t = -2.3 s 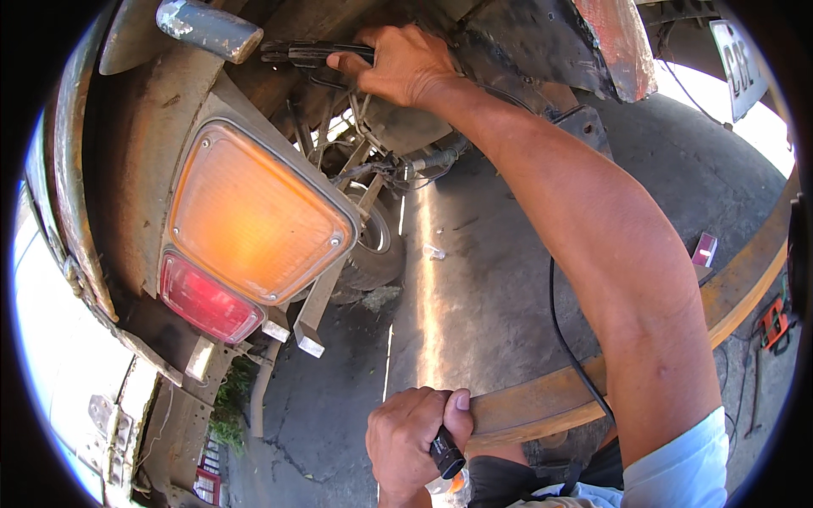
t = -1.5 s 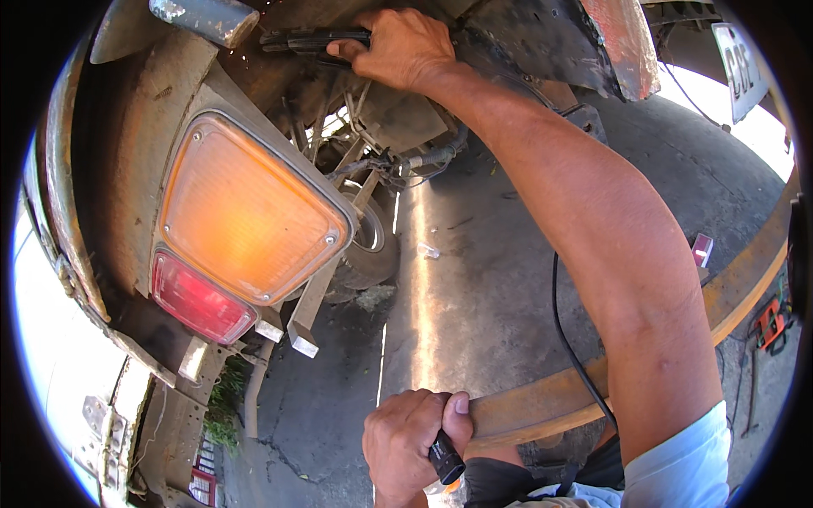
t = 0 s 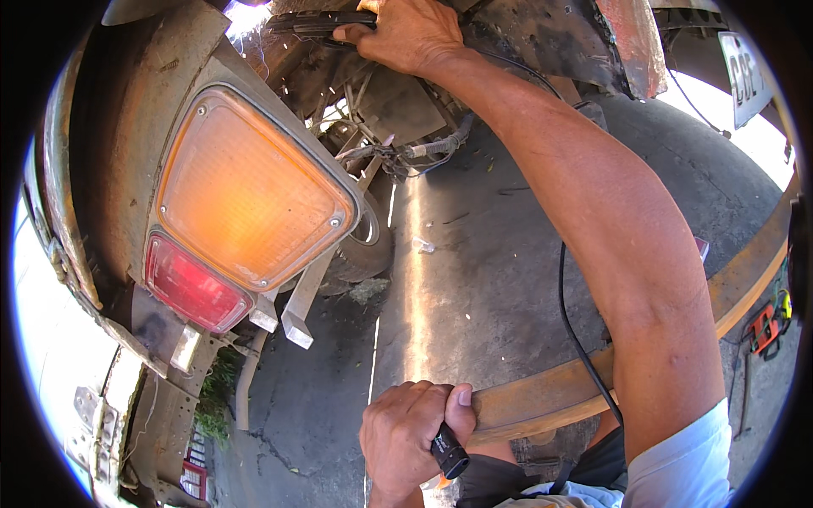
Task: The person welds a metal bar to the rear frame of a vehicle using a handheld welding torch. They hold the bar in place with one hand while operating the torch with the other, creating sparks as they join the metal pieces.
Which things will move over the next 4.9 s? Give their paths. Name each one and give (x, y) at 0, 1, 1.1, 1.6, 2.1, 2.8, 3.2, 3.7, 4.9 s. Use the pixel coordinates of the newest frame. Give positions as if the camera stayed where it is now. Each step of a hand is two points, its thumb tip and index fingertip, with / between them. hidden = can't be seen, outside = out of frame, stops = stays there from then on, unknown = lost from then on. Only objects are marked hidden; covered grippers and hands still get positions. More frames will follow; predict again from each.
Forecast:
black welding electrode holder: (333, 24) (358, 49) (359, 55) (457, 154) (565, 270) (626, 225) (618, 211) (644, 212) (602, 149)
small black flashlight: (447, 450) (453, 427) (451, 424) (449, 418) (444, 426) (411, 451) (436, 432) (431, 436) (455, 447)
left hand: (468, 386)/(450, 408) (464, 374)/(447, 398) (464, 374)/(446, 399) (462, 372)/(445, 392) (456, 374)/(443, 399) (442, 376)/(425, 408) (457, 376)/(444, 398) (448, 381)/(437, 405) (466, 384)/(450, 405)
right hand: (342, 32)/(367, 18) (363, 66)/(394, 44) (365, 74)/(399, 49) (502, 200)/(526, 171) (589, 294)/(608, 269) (642, 251)/(655, 206) (645, 238)/(663, 182) (673, 243)/(684, 199) (659, 190)/(663, 142)

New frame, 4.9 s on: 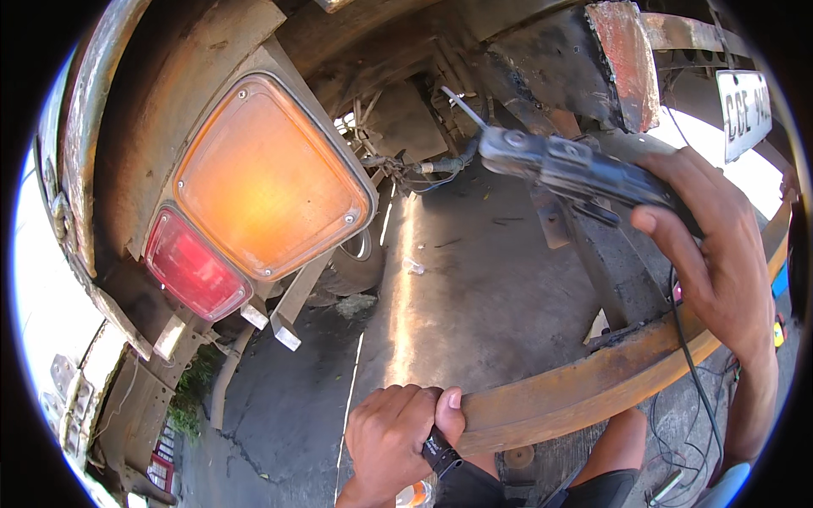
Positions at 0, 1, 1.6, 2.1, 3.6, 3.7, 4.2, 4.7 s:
black welding electrode holder: (594, 175) (352, 70) (340, 51) (344, 46) (337, 61) (336, 61) (341, 60) (344, 55)
right hand: (643, 212)/(650, 171) (362, 88)/(386, 68) (347, 69)/(374, 59) (353, 64)/(376, 56) (349, 77)/(376, 63) (348, 77)/(377, 64) (354, 75)/(379, 61) (356, 72)/(384, 61)

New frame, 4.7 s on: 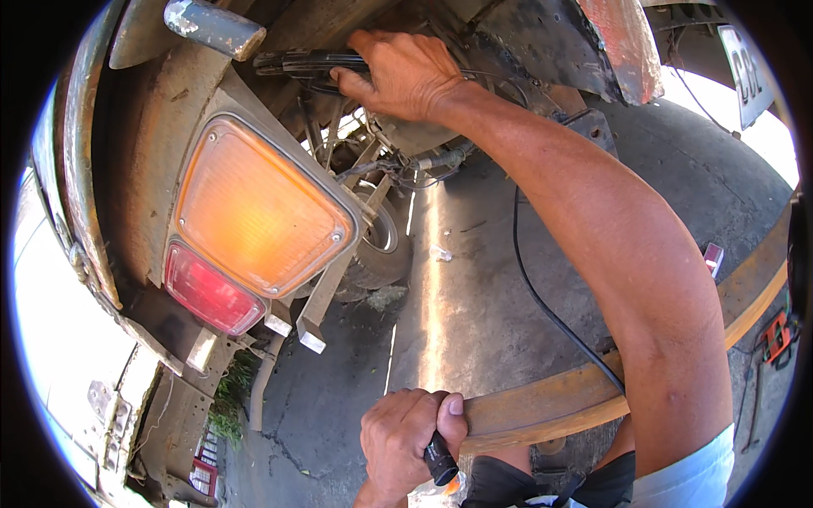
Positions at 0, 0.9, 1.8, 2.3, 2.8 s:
black welding electrode holder: (323, 62) (321, 51) (322, 44) stops
right hand: (338, 78)/(366, 61) (331, 67)/(360, 63) (334, 58)/(361, 52) (336, 65)/(360, 59) (325, 63)/(351, 55)

